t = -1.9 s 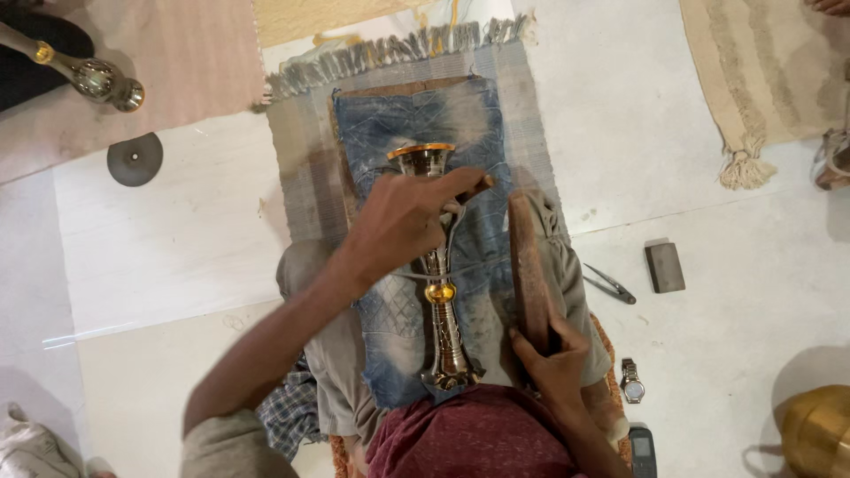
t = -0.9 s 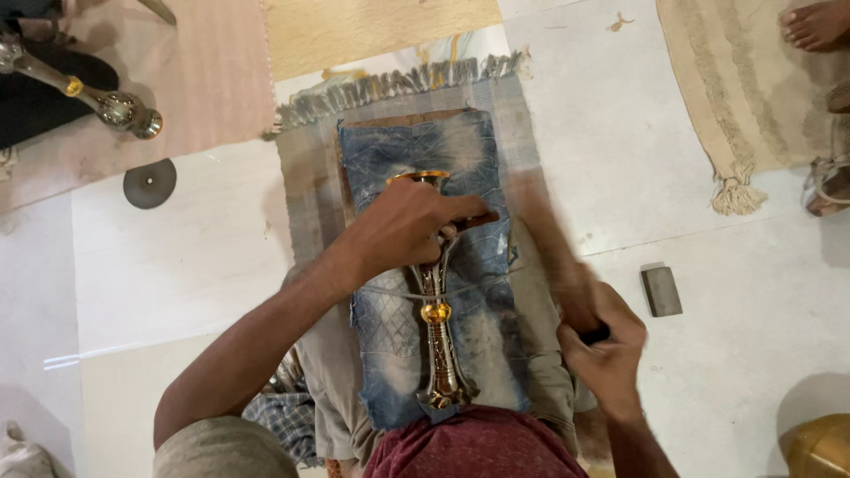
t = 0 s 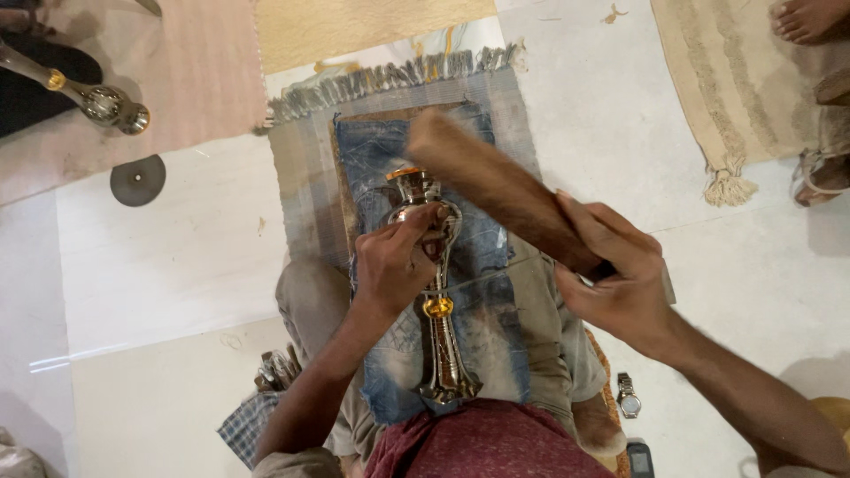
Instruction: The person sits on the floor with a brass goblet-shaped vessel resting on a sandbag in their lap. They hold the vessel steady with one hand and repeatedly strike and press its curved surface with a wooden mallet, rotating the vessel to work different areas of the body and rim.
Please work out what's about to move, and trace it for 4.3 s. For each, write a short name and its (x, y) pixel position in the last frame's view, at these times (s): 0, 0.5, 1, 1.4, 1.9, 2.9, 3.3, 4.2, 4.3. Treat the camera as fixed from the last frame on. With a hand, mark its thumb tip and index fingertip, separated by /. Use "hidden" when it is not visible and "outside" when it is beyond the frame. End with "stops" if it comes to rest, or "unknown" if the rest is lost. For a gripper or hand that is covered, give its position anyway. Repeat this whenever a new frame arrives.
wooden mallet stick: (521, 202) (472, 229) (472, 236) (462, 255) (431, 258) (551, 284) (545, 292) (578, 306) (549, 289)
small metal engraving chisel: (436, 226) (427, 239) (420, 252) hidden hidden (468, 251) (463, 239) (472, 253) (470, 252)
left hand: (420, 236)/(435, 204) (415, 247)/(427, 221) (400, 246)/(406, 229) (421, 250)/(411, 247) (437, 255)/(422, 243) (440, 251)/(476, 241) (445, 234)/(476, 229) (448, 235)/(484, 244) (453, 238)/(478, 243)
right hand: (561, 263)/(559, 186) (555, 257)/(500, 211) (519, 283)/(507, 223) (519, 263)/(453, 241) (507, 261)/(451, 234) (549, 316)/(562, 275) (545, 342)/(569, 298) (570, 329)/(605, 302) (569, 337)/(588, 297)

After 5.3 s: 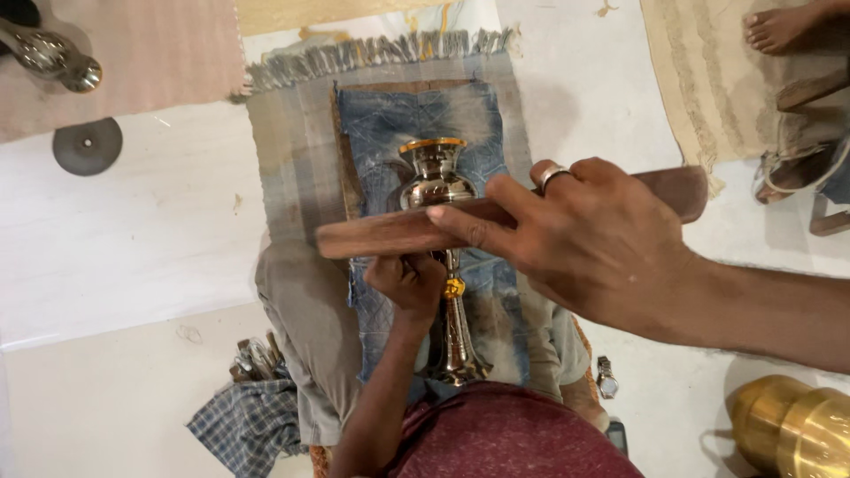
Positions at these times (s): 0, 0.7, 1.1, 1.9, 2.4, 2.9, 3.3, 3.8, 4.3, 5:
wooden mallet stick: (498, 216) (463, 216) (509, 242) (461, 230) (487, 227) (532, 243) (521, 254) (532, 284) (503, 293) (562, 289)
small metal engraving chisel: hidden hidden (427, 232) hidden hidden (453, 219) (464, 226) (461, 244) (462, 224) (459, 230)
left hand: (406, 242)/(410, 231) (387, 233)/(379, 223) (422, 224)/(429, 208) (419, 235)/(416, 229) (416, 246)/(430, 229) (424, 233)/(458, 211) (437, 215)/(483, 213) (441, 222)/(472, 236) (428, 220)/(475, 218) (422, 224)/(471, 224)
right hand: (526, 236)/(445, 211) (541, 229)/(462, 194) (505, 294)/(517, 246) (545, 245)/(497, 209) (554, 259)/(536, 212) (549, 291)/(565, 233) (535, 303)/(567, 251) (500, 314)/(527, 285) (499, 343)/(521, 292) (530, 323)/(553, 295)

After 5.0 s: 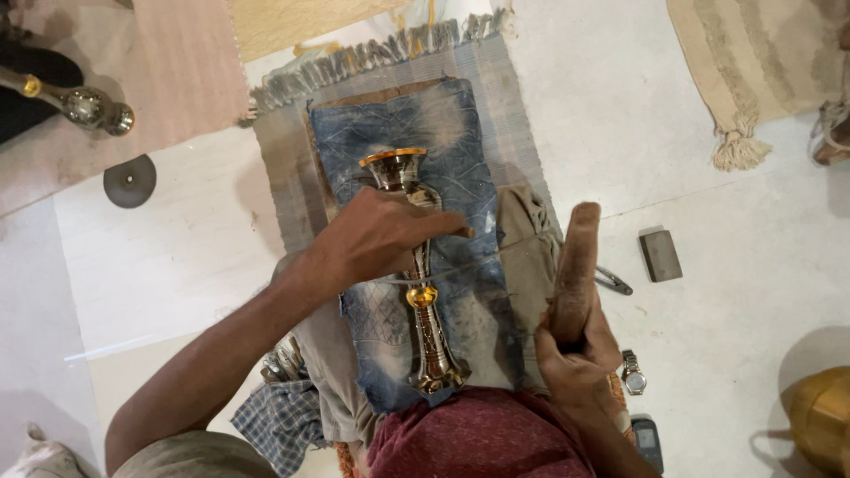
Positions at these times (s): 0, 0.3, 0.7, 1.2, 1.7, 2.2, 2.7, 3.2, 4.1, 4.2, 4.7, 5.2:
wooden mallet stick: (575, 283) (536, 260) (531, 278) (584, 275) (546, 226) (481, 206) (505, 209) (465, 211) (450, 217) (457, 212) (516, 238) (559, 224)
small metal engraving chisel: (453, 231) (439, 226) (419, 220) (464, 226) (440, 217) hidden hidden hidden hidden hidden (421, 185) (443, 203)
left hand: (416, 229)/(464, 225) (419, 222)/(448, 216) (400, 213)/(422, 195) (446, 227)/(472, 220) (439, 219)/(451, 211) (409, 236)/(412, 215) (414, 242)/(405, 219) (412, 237)/(409, 225) (415, 232)/(414, 224) (419, 231)/(421, 227) (421, 193)/(422, 159) (420, 213)/(451, 185)
right hand: (545, 320)/(562, 290) (561, 301)/(573, 256) (532, 329)/(554, 274) (568, 316)/(599, 270) (606, 273)/(593, 228) (569, 217)/(481, 188) (518, 231)/(430, 214) (515, 215)/(415, 196) (504, 226)/(401, 195) (513, 222)/(418, 195) (517, 297)/(530, 239) (556, 287)/(584, 234)

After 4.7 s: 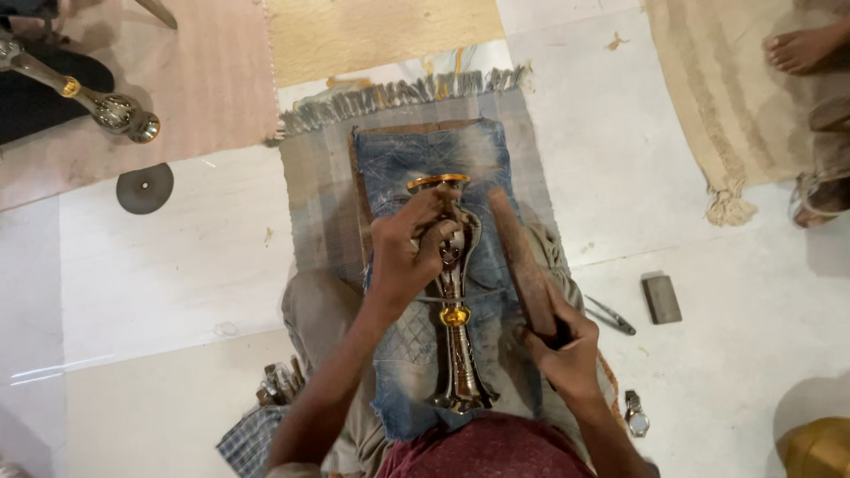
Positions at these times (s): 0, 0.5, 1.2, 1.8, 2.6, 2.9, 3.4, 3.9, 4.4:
wooden mallet stick: (526, 272) (571, 260) (542, 315) (576, 274) (525, 228) (526, 210) (532, 224) (541, 274) (535, 311)
small metal engraving chisel: (448, 212) (464, 232) (478, 257) (457, 238) (440, 242) (436, 233) (449, 235) (454, 245) (474, 224)
left hand: (446, 220)/(452, 188) (440, 241)/(474, 215) (465, 245)/(501, 255) (459, 248)/(464, 233) (419, 241)/(426, 209) (422, 241)/(437, 214) (435, 253)/(452, 218) (446, 252)/(465, 241) (461, 225)/(494, 216)
right hand: (524, 330)/(539, 274) (565, 321)/(596, 271) (542, 361)/(569, 323) (592, 322)/(609, 265) (592, 267)/(526, 202) (560, 274)/(557, 199) (562, 287)/(570, 206) (566, 314)/(586, 266) (525, 366)/(550, 317)

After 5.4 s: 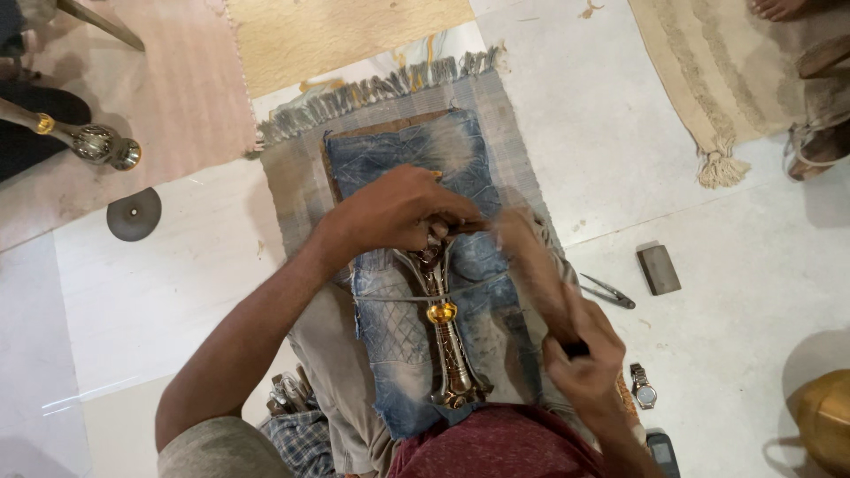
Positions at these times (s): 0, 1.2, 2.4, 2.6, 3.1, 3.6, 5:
wooden mallet stick: (542, 285) (531, 168) (573, 242) (571, 234) (534, 190) (498, 176) (545, 217)
small metal engraving chisel: (465, 228) (416, 223) (457, 216) (461, 216) (440, 210) (421, 225) (428, 222)
left hand: (439, 227)/(481, 216) (406, 226)/(405, 208) (440, 216)/(473, 204) (438, 212)/(473, 206) (429, 225)/(447, 192) (412, 229)/(410, 198) (426, 232)/(438, 204)
right hand: (550, 336)/(570, 288) (575, 195)/(477, 152) (585, 302)/(597, 242) (589, 285)/(604, 225) (604, 230)/(561, 173) (552, 201)/(445, 157) (607, 260)/(572, 211)

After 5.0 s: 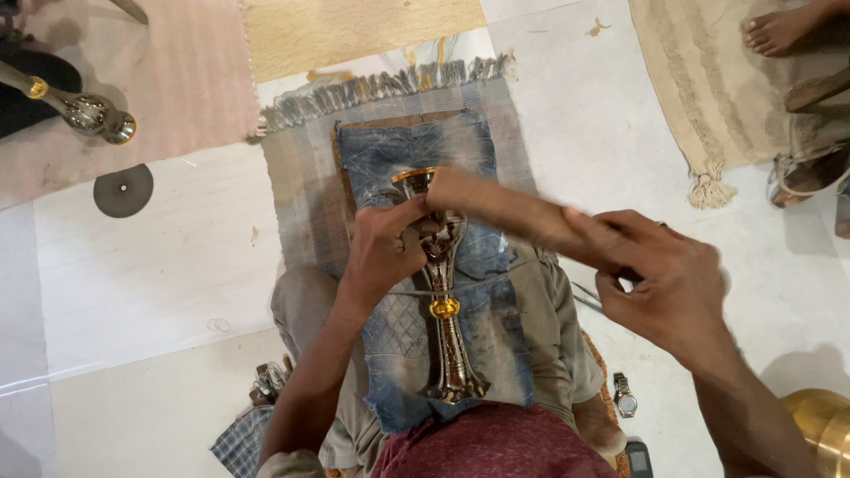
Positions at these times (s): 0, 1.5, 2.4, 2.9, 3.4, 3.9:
wooden mallet stick: (545, 223) (509, 213) (557, 301) (566, 255) (557, 218) (507, 182)
small metal engraving chisel: (429, 219) (439, 231) (461, 227) (467, 214) (442, 217) (426, 223)
left hand: (426, 230)/(441, 202) (433, 236)/(447, 210) (462, 226)/(478, 222) (450, 212)/(475, 200) (436, 217)/(456, 200) (412, 222)/(429, 211)
right hand: (601, 269)/(572, 219) (575, 245)/(534, 193) (564, 345)/(585, 302) (577, 310)/(591, 257) (621, 253)/(576, 204) (576, 206)/(497, 154)

